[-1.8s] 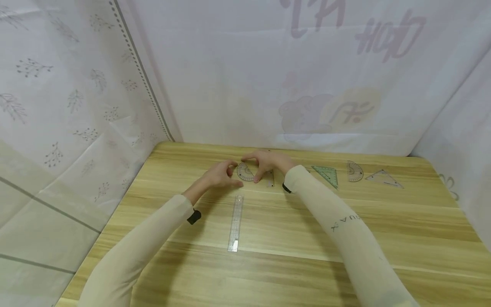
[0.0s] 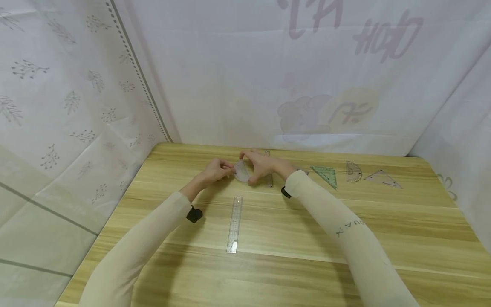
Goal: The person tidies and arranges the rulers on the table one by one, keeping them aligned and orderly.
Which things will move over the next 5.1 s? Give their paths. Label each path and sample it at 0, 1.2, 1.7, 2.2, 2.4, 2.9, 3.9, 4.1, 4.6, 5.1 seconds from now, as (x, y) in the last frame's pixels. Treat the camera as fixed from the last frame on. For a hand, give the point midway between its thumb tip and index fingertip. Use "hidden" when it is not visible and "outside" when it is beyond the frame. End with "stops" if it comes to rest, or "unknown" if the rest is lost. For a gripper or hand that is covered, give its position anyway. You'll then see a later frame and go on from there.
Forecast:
clear plastic protractor: (242, 172) (239, 168) (237, 166) (237, 166) (238, 166) (242, 167) (249, 172) (252, 174) (257, 176) (259, 179)
left hand: (228, 171) (225, 166) (224, 164) (224, 163) (225, 164) (231, 164) (238, 170) (241, 172) (245, 174) (248, 176)
right hand: (238, 172) (237, 176) (237, 177) (237, 178) (238, 177) (244, 178) (250, 185) (253, 187) (257, 189) (258, 192)

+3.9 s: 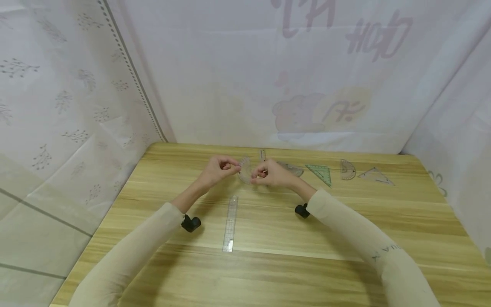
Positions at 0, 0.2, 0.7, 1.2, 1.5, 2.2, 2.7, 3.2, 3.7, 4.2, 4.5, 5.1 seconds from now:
clear plastic protractor: (245, 171) (248, 172) (253, 175) (255, 177) (256, 179) (259, 187) (260, 194) (261, 202) (263, 207) (264, 210) (264, 215) (263, 219)
left hand: (234, 169) (236, 170) (241, 172) (243, 175) (244, 176) (248, 184) (249, 192) (250, 198) (252, 203) (253, 207) (252, 212) (250, 219)
right hand: (246, 183) (248, 185) (253, 188) (254, 190) (255, 192) (258, 201) (261, 209) (262, 217) (263, 221) (265, 227) (265, 232) (265, 236)

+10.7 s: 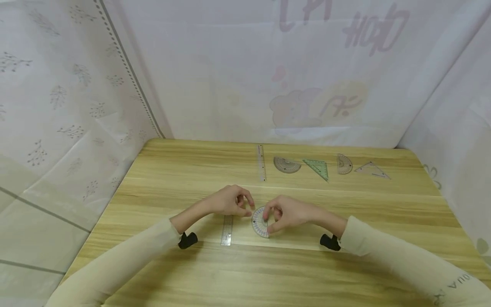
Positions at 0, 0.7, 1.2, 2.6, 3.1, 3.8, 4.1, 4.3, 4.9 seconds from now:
left hand: (245, 213) (241, 194) (244, 185) (247, 176) (250, 177) stops
right hand: (261, 229) (264, 197) (264, 182) (262, 163) (261, 160) (259, 157) stops

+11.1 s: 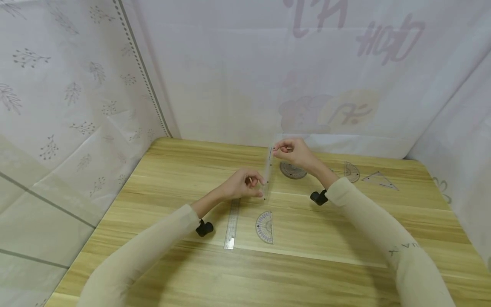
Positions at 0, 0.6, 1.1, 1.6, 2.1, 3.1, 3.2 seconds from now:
clear straight ruler with black dots: (268, 173) (266, 177) (266, 179) (260, 181) (249, 184) (225, 194) (225, 195)
left hand: (257, 192) (256, 196) (256, 198) (250, 201) (238, 203) (212, 213) (211, 214)
right hand: (268, 153) (266, 155) (266, 157) (260, 159) (249, 162) (228, 173) (227, 175)

